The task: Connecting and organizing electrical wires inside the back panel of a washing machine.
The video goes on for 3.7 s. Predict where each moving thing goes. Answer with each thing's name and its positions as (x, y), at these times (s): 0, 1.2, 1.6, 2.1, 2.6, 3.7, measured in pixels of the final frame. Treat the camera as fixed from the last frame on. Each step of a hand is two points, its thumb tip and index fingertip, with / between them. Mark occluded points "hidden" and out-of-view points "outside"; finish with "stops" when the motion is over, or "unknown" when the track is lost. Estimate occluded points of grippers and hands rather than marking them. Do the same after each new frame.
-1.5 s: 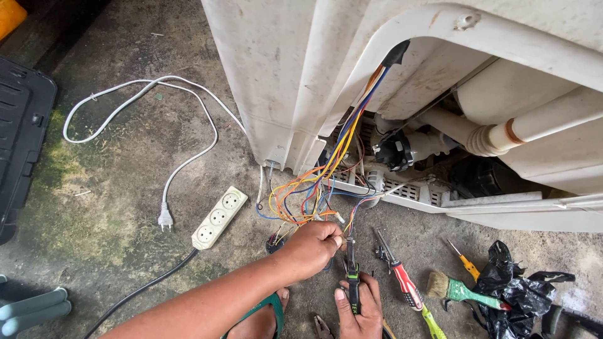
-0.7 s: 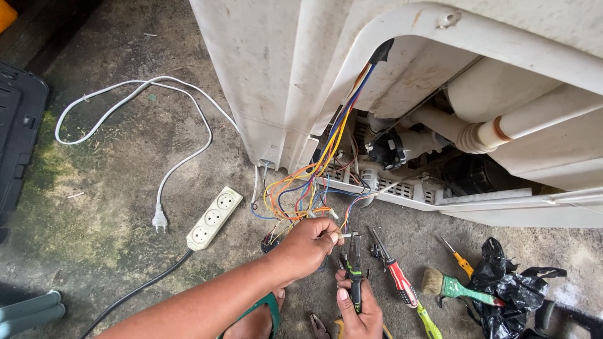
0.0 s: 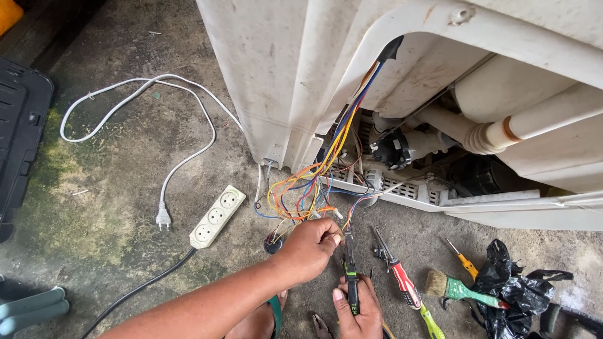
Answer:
green and black pliers: (351, 275) (350, 278) (354, 273) (357, 271) (355, 274) (371, 281)
right hand: (337, 291)/(337, 290) (335, 294)/(336, 294) (341, 292)/(341, 292) (341, 291)/(341, 289) (342, 293)/(342, 293) (366, 301)/(368, 291)

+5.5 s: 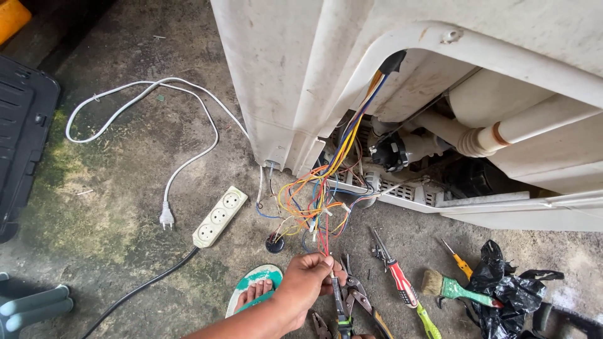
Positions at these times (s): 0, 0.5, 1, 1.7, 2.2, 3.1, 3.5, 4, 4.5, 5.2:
left hand: (330, 259)/(339, 271) (322, 247)/(332, 254) (325, 255)/(335, 257) (331, 254)/(339, 258) (332, 254)/(341, 258) (324, 262)/(321, 235) (322, 263)/(327, 247) (329, 263)/(336, 255) (325, 251)/(323, 215) (322, 252)/(313, 205)

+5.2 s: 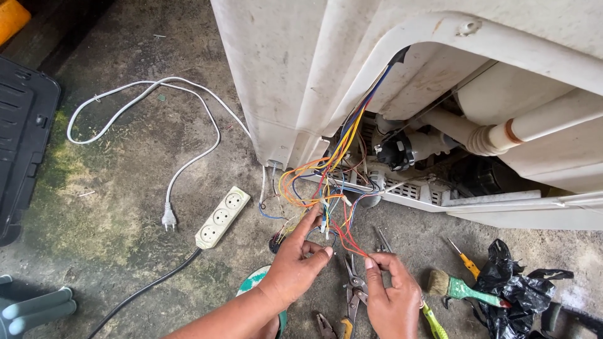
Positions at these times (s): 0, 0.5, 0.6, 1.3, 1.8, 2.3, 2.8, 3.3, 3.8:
left hand: (330, 253)/(319, 204) (329, 257)/(336, 240) (327, 257)/(333, 239) (322, 258)/(322, 220) (326, 265)/(333, 232) (327, 271)/(334, 239) (329, 279)/(338, 248) (325, 257)/(328, 259) (322, 257)/(318, 258)
right hand: (370, 262)/(368, 260) (356, 268)/(353, 268) (355, 269)/(352, 269) (353, 269)/(351, 268) (349, 270)/(346, 267) (357, 266)/(352, 266) (361, 266)/(356, 266) (333, 274)/(331, 269) (327, 275)/(326, 271)

